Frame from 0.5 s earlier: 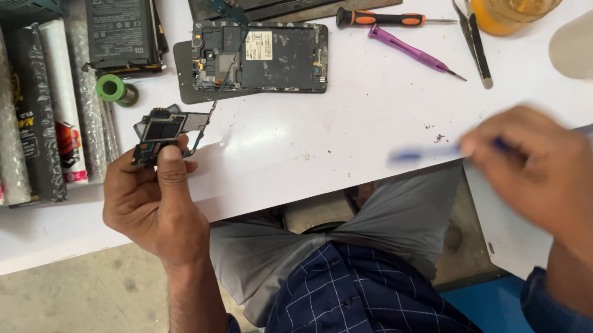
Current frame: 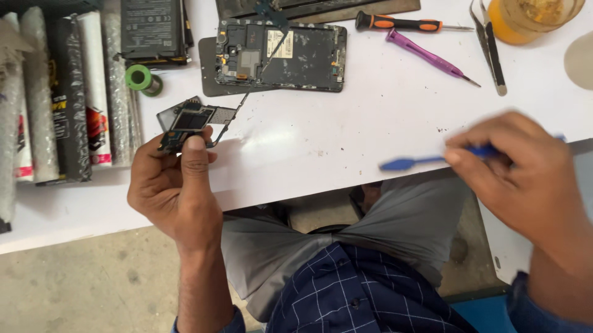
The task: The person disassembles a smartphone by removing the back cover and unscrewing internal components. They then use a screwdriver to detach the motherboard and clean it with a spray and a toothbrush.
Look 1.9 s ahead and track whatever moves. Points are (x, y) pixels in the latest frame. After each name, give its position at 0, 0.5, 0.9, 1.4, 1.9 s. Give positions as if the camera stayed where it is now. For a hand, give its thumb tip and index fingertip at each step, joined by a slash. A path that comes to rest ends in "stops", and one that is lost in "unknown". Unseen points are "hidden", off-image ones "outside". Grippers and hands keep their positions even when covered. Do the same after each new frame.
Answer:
phone motherboard with flex cable: (193, 123) (177, 128) (171, 128) (173, 127) (244, 132)
blue toothbrush: (474, 153) (343, 58) (328, 11) outside hidden
opened smartphone chassis: (281, 56) (280, 56) (275, 39) outside outside
left hand: (192, 140)/(183, 134) (176, 145)/(171, 140) (172, 148)/(166, 143) (175, 145)/(171, 142) (240, 142)/(236, 131)
right hand: (449, 157)/(457, 144) (322, 100)/(322, 13) (320, 68)/outside (319, 33)/(352, 5) unknown

